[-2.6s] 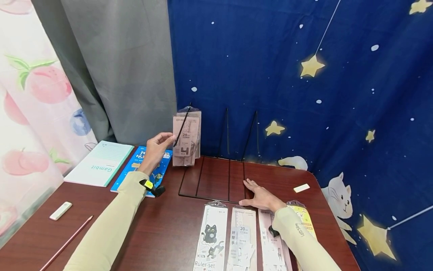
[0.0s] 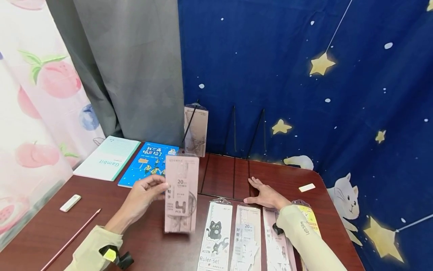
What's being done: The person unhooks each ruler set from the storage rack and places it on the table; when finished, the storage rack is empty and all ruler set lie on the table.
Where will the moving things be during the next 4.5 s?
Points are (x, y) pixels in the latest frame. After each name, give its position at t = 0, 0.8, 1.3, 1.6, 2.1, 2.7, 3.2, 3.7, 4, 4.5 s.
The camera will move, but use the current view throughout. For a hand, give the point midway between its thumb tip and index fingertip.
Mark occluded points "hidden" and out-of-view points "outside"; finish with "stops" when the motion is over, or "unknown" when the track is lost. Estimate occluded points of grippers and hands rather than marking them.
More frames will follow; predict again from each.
pink ruler set: (181, 194) (180, 231) stops
grey-beige ruler set: (196, 132) (196, 132) (196, 132) (196, 132) (196, 132) (196, 132) (205, 130) (203, 130) (205, 134) (206, 143)
left hand: (165, 185) (171, 215) (170, 220) (169, 221) (172, 194) (172, 139) (182, 125) (182, 127) (180, 129) (177, 140)

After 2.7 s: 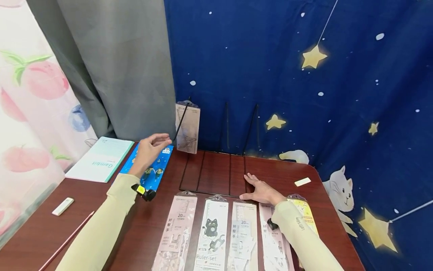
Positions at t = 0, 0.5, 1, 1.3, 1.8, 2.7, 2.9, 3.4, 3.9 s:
grey-beige ruler set: (187, 129) (189, 129) (187, 129) (187, 133) (183, 144) (177, 165) (175, 170) (169, 182) (138, 227)
left hand: (165, 138) (175, 123) (175, 125) (173, 128) (170, 139) (164, 161) (162, 165) (154, 177) (130, 209)

